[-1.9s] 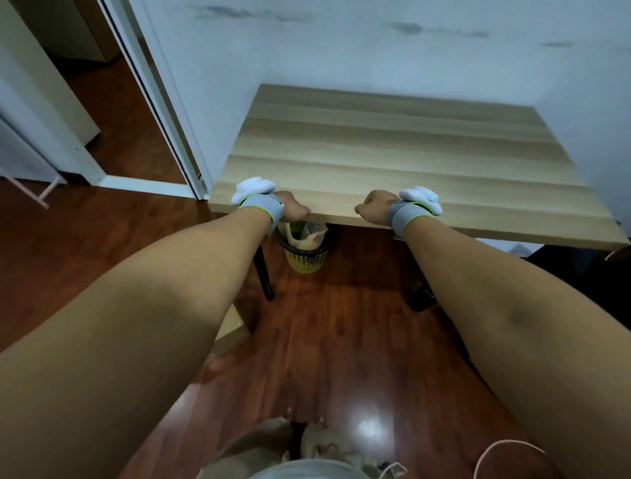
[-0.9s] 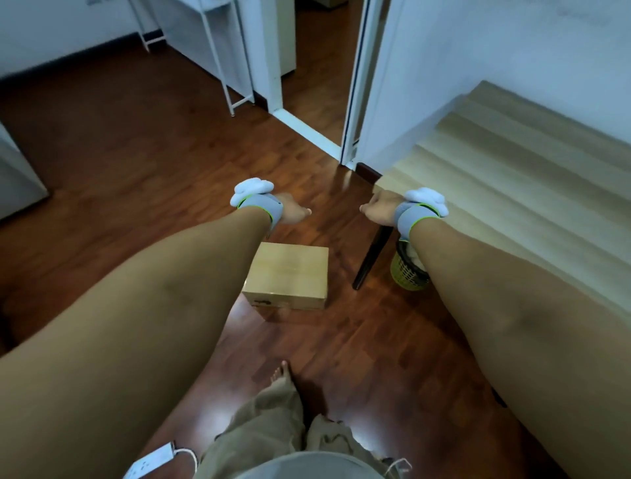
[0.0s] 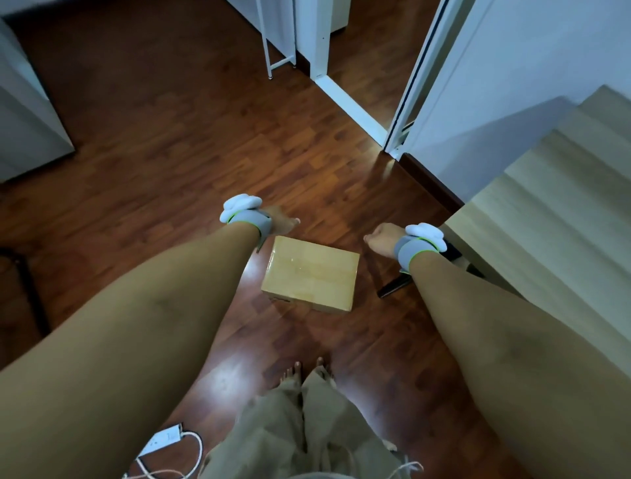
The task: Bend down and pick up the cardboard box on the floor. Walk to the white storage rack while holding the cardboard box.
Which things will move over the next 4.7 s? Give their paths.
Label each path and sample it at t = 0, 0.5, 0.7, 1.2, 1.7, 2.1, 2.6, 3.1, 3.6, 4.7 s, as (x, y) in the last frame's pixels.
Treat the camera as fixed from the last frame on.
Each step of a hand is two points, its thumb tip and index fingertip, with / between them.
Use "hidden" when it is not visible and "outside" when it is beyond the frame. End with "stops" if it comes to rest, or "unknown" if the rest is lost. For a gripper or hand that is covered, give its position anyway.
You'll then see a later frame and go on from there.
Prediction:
taped brown cardboard box: (312, 274) (312, 274) (312, 274) (312, 274) (314, 275) (312, 273) (296, 239) (277, 190) (248, 173) (182, 39)
left hand: (298, 219)/(277, 220) (284, 236)/(272, 248) (278, 242)/(270, 252) (279, 252)/(265, 252) (285, 255)/(277, 262) (278, 253)/(267, 260) (250, 219)/(234, 231) (204, 156)/(184, 189) (156, 136)/(146, 174) outside/(83, 25)
right hand: (367, 234)/(376, 242) (354, 253)/(358, 262) (356, 266)/(357, 276) (345, 267)/(355, 275) (341, 271)/(349, 276) (342, 264)/(351, 270) (335, 224)/(344, 230) (328, 151)/(349, 172) (289, 118)/(319, 143) outside/(242, 5)

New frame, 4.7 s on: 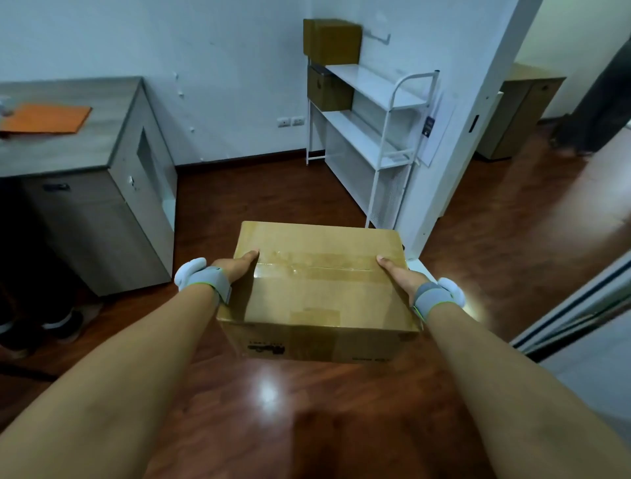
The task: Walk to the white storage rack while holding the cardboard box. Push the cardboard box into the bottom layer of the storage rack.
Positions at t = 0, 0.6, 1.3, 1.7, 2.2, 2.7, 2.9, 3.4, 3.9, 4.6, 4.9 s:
taped brown cardboard box: (317, 288) (301, 208) (312, 154) (306, 140) (303, 123) (323, 116) (330, 117) (339, 117) (350, 118) (355, 120) (356, 120)
left hand: (260, 248)/(233, 270) (256, 179)/(237, 200) (278, 132)/(261, 151) (277, 118)/(261, 135) (282, 100)/(269, 114) (309, 93)/(298, 105) (318, 94)/(308, 105) (335, 93)/(327, 102) (348, 93)/(341, 103) (352, 99)/(348, 107) (352, 101)/(349, 109)
right hand: (373, 252)/(389, 273) (340, 178)/(358, 200) (341, 129)/(352, 149) (334, 118)/(345, 134) (330, 106)/(342, 126) (348, 102)/(360, 125) (355, 104)/(367, 127) (363, 104)/(372, 129) (371, 109)/(377, 134) (377, 112)/(383, 132) (376, 113)/(383, 132)

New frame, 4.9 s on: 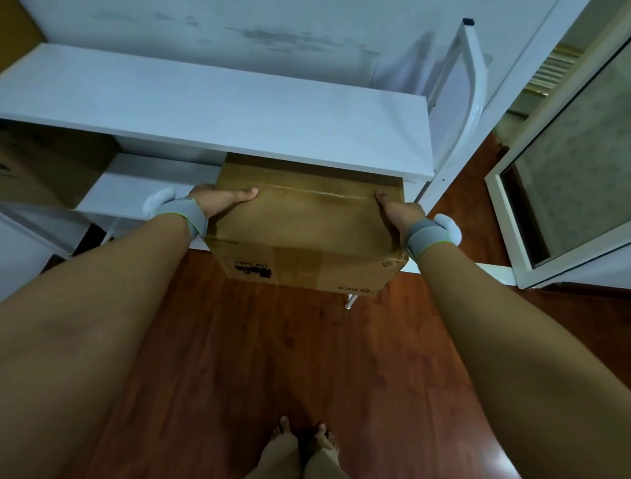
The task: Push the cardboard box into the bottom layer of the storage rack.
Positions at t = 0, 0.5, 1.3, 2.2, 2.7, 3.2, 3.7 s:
taped brown cardboard box: (308, 219) (309, 219) (307, 218) (316, 201) (321, 197) stops
left hand: (260, 189)/(221, 191) (259, 184)/(217, 190) (242, 217)/(237, 237) (264, 192)/(256, 201) (272, 181)/(262, 195) (274, 177)/(264, 189) (278, 189)/(277, 201)
right hand: (374, 189)/(397, 206) (360, 229)/(393, 263) (352, 216)/(342, 245) (353, 192)/(348, 210) (357, 183)/(351, 204) (360, 177)/(350, 197) (345, 208)/(338, 216)

